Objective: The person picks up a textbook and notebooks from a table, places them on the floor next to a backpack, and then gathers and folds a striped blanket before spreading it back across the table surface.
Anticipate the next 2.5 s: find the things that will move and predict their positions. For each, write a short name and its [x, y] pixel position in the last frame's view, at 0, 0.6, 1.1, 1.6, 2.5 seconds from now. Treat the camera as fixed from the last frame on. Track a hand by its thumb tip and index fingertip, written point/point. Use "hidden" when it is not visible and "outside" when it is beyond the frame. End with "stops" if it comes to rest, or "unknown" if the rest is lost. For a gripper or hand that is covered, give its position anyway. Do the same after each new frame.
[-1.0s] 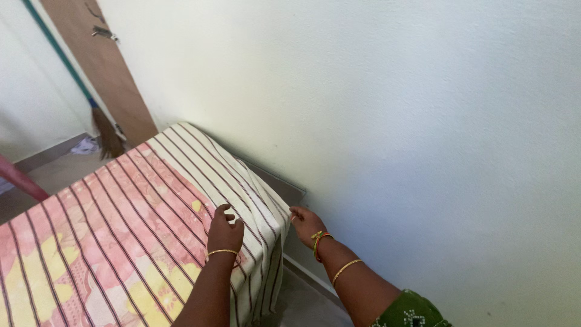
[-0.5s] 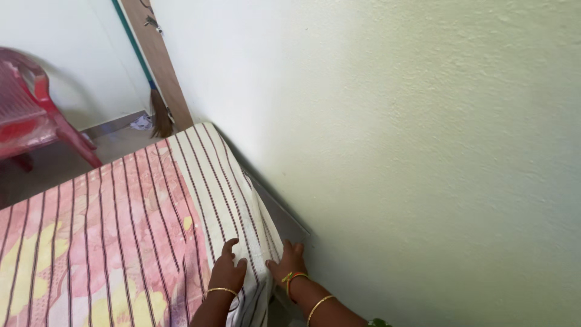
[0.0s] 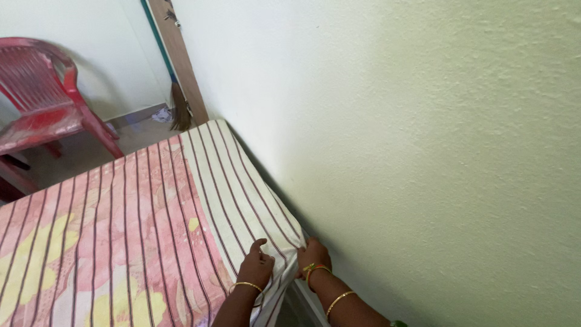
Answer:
striped pink floral blanket: [136, 236] [145, 229] [125, 237] [84, 272] outside
left hand: [272, 258]/[264, 240] [284, 243]/[286, 231] [252, 251]/[257, 245] [199, 293]/[200, 283] outside
right hand: [301, 250]/[305, 248] [293, 240]/[294, 228] [289, 257]/[306, 234] [233, 295]/[230, 281] outside

